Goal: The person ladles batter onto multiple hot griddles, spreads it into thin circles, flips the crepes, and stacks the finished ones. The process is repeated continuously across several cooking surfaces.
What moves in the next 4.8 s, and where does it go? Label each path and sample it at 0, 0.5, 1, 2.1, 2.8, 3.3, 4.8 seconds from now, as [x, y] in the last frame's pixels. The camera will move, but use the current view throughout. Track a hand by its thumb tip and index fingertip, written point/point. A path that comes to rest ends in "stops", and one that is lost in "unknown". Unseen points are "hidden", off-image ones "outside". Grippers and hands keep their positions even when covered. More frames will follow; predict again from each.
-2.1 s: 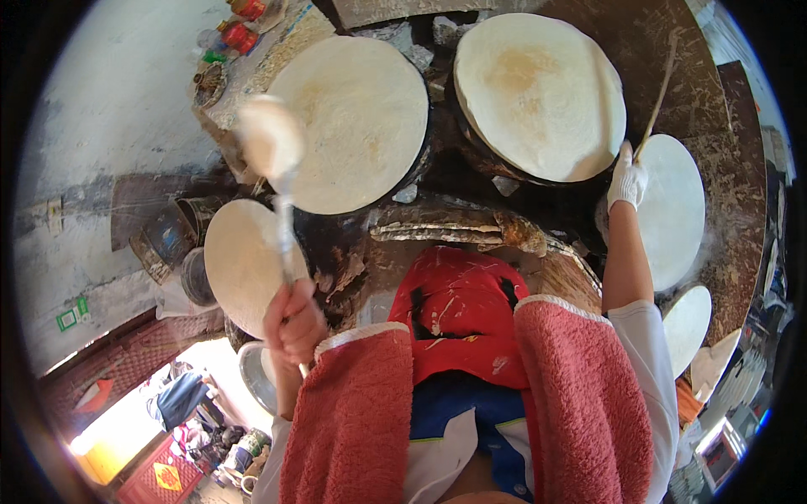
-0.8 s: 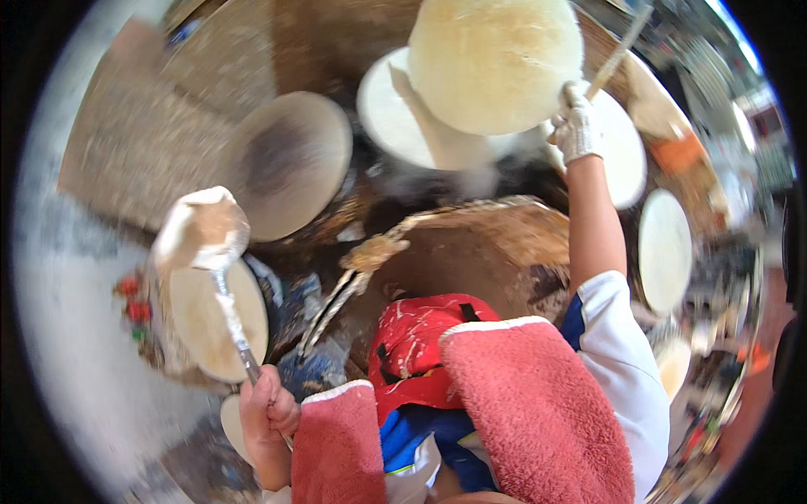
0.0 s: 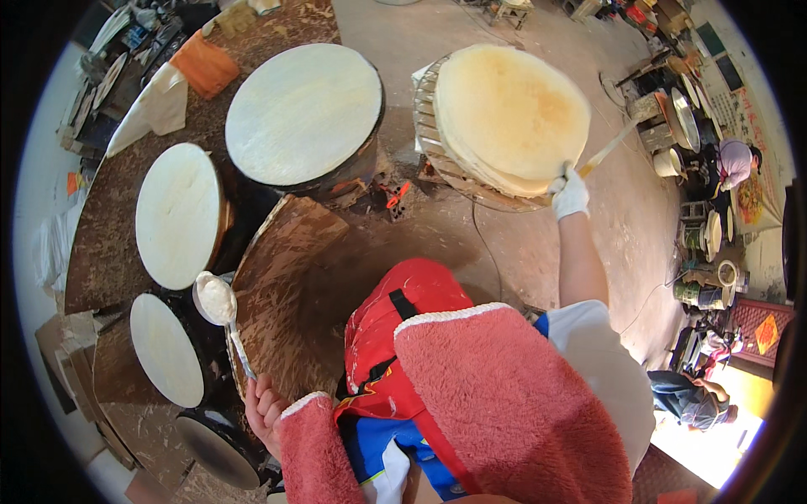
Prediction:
metal ladle: [232, 328] [234, 330] [345, 491] [527, 458] [582, 481] [561, 465] [205, 488]
long wooden spreader stick: [610, 146] [435, 274] [242, 388] [503, 461] [531, 482] [467, 491] [205, 428]
thin round crepe: [512, 113] [488, 113] stops
left hand: [248, 379]/[255, 396] [258, 380]/[265, 394] [360, 479]/[380, 476] [518, 457]/[523, 451] [578, 474]/[582, 469] [552, 452]/[557, 448] [223, 480]/[233, 483]
right hand: [567, 160]/[565, 165] [550, 186]/[543, 202] [293, 357]/[289, 352] [481, 461]/[475, 455] [489, 480]/[502, 493] [426, 469]/[427, 476] [237, 435]/[234, 425]

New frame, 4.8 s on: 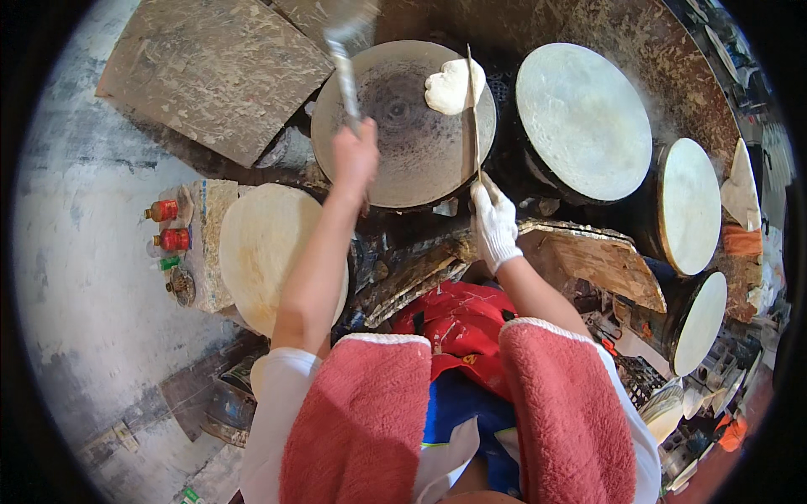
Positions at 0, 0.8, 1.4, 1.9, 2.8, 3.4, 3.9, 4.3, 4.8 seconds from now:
metal ladle: [342, 63] [208, 196] [219, 262] [239, 291] [286, 338] [269, 314] [245, 376] [240, 377] [239, 361]
long wooden spreader stick: [474, 116] [407, 92] [439, 65] [400, 67] [402, 146] [433, 199] [353, 158] [365, 162] [432, 148]
left hand: [373, 117]/[366, 138] [241, 234]/[249, 259] [270, 287]/[287, 312] [292, 310]/[312, 331] [347, 354]/[369, 371] [321, 338]/[340, 362] [288, 394]/[304, 415] [279, 394]/[291, 412] [277, 379]/[289, 400]
right hand: [477, 185]/[479, 173] [435, 153]/[439, 147] [478, 114]/[479, 107] [458, 97]/[454, 89] [487, 125]/[474, 121] [524, 227]/[517, 219] [372, 218]/[371, 220] [387, 226]/[382, 244] [441, 200]/[421, 215]

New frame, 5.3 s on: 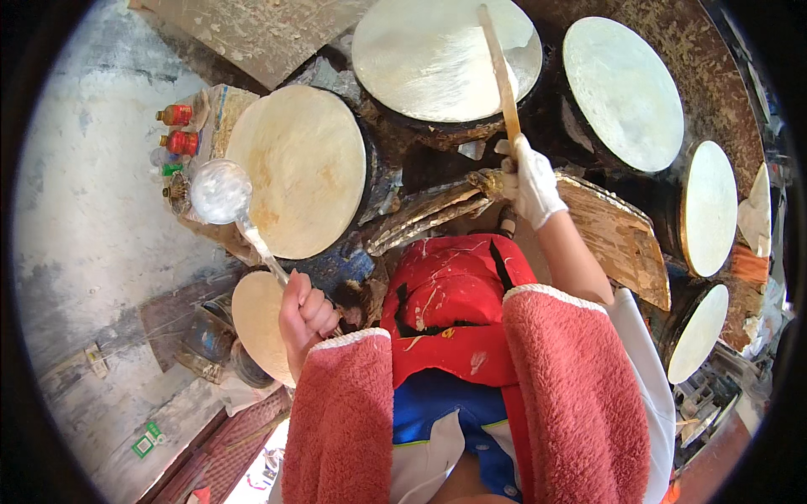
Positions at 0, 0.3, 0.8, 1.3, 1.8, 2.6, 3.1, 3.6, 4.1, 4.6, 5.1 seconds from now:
metal ladle: [248, 231] [274, 220] [326, 199] [342, 161] [446, 73] [414, 80] [319, 296] [309, 370] [251, 376] [460, 273] [662, 309]
long wooden spreader stick: [501, 76] [491, 125] [526, 95] [542, 57] [510, 63] [522, 41] [374, 137] [255, 264] [294, 33] [744, 201] [679, 476]
thin round crepe: [298, 171] [298, 171] [298, 171] [298, 171] [298, 171] [298, 171] [298, 171] [298, 171] [301, 106] [658, 137] [698, 409]
left hand: [290, 272]/[299, 300] [315, 261]/[322, 294] [372, 245]/[385, 283] [387, 216]/[397, 250] [458, 103]/[461, 119] [426, 135]/[430, 165] [348, 331]/[362, 351] [339, 401]/[347, 415] [289, 422]/[305, 436] [429, 321]/[427, 347] [637, 326]/[632, 344]
right hand: [517, 139]/[500, 154] [533, 194]/[520, 211] [574, 160]/[563, 179] [571, 126]/[561, 145] [540, 107]/[537, 123] [558, 107]/[554, 117] [464, 169]/[464, 163] [307, 248]/[299, 225] [314, 93]/[324, 90] [714, 202]/[706, 199] [677, 458]/[676, 454]

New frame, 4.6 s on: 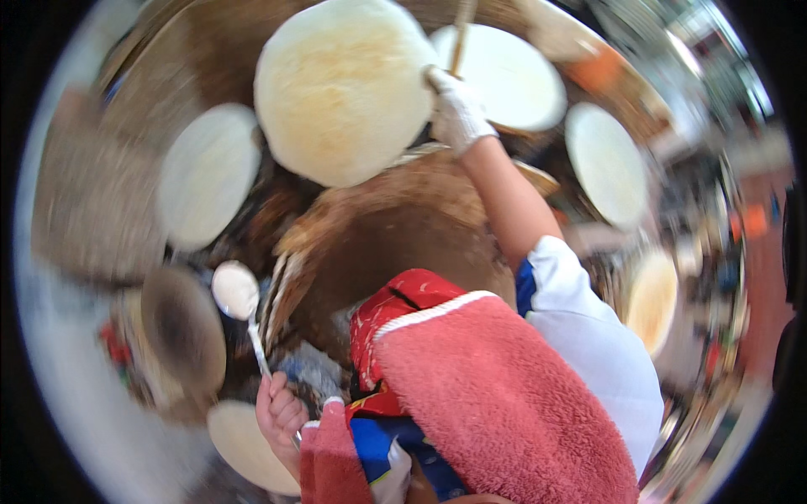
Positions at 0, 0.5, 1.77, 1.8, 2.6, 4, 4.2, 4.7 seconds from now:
metal ladle: [252, 328] [462, 202] [304, 428] [313, 446] [399, 477] [367, 486] [300, 460] [161, 329]
long wooden spreader stick: [462, 28] [736, 280] [282, 309] [277, 358] [390, 468] [280, 393] [273, 300] [173, 281]
thin round crepe: [347, 91] [683, 218] hidden hidden hidden hidden hidden hidden
left hand: [262, 373]/[267, 392] [429, 245]/[427, 266] [342, 424]/[365, 433] [348, 442]/[370, 448] [400, 473]/[412, 475] [391, 487]/[406, 495] [324, 468]/[343, 481] [173, 318]/[179, 331]
right hand: [430, 68]/[432, 76] [714, 273]/[708, 272] [398, 308]/[393, 302] [370, 343]/[363, 337] [397, 456]/[393, 444] [356, 362]/[333, 359] [352, 308]/[337, 292] [230, 307]/[227, 296]

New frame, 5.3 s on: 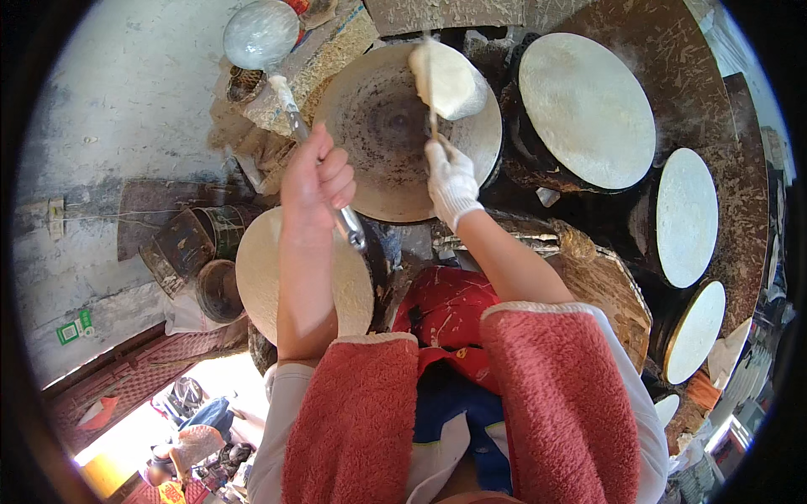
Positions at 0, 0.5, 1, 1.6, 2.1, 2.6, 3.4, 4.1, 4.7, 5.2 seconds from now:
metal ladle: [285, 98] [217, 203] [214, 268] [235, 304] [277, 365] [278, 359] [254, 403] [247, 387] [270, 368] [298, 360]
long wooden spreader stick: [430, 86] [418, 94] [391, 99] [382, 122] [398, 143] [413, 189] [402, 187] [431, 153] [451, 173] [475, 177]
left hand: [315, 125]/[318, 154] [245, 237]/[249, 263] [255, 295]/[268, 318] [279, 327]/[296, 348] [325, 379]/[346, 394] [320, 376]/[340, 393] [289, 415]/[300, 429] [282, 403]/[295, 419] [310, 391]/[323, 412] [340, 383]/[356, 403]
right hand: [433, 145]/[434, 141] [434, 164]/[439, 159] [440, 156]/[444, 146] [465, 141]/[460, 128] [480, 135]/[470, 128] [508, 196]/[496, 185] [420, 243]/[421, 251] [443, 217]/[435, 230] [473, 245]/[473, 252] [523, 223]/[517, 238]

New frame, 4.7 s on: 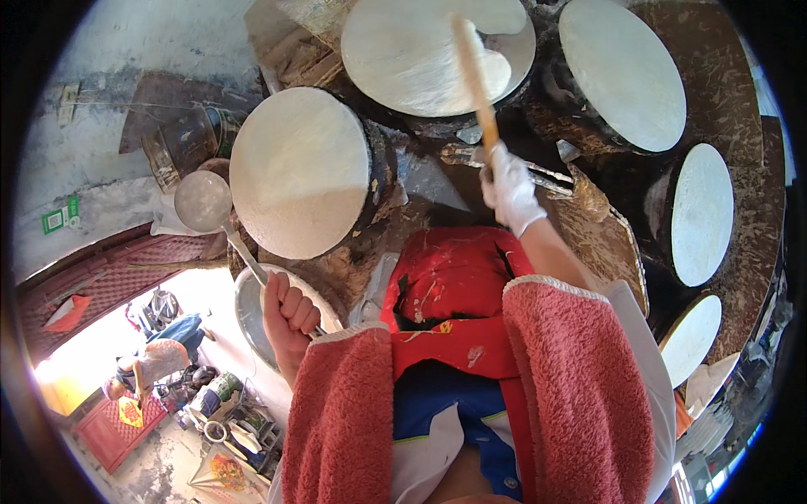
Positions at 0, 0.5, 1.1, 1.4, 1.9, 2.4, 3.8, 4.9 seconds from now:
metal ladle: [233, 237] [263, 223] [292, 176] [428, 109] [409, 72] [398, 74] [268, 348] [293, 312]
long wooden spreader stick: [474, 82] [497, 93] [500, 63] [491, 58] [489, 65] [501, 63] [368, 142] [517, 182]
left hand: [270, 274]/[277, 303] [304, 263]/[314, 292] [341, 237]/[352, 269] [437, 144]/[425, 171] [428, 97]/[425, 111] [384, 105]/[375, 127] [289, 374]/[295, 387] [297, 349]/[297, 364]
right hand: [483, 157]/[481, 170] [539, 149]/[529, 168] [546, 118]/[542, 132] [536, 125]/[535, 133] [525, 119]/[525, 136] [526, 111]/[526, 127] [365, 211]/[369, 227] [493, 252]/[484, 262]

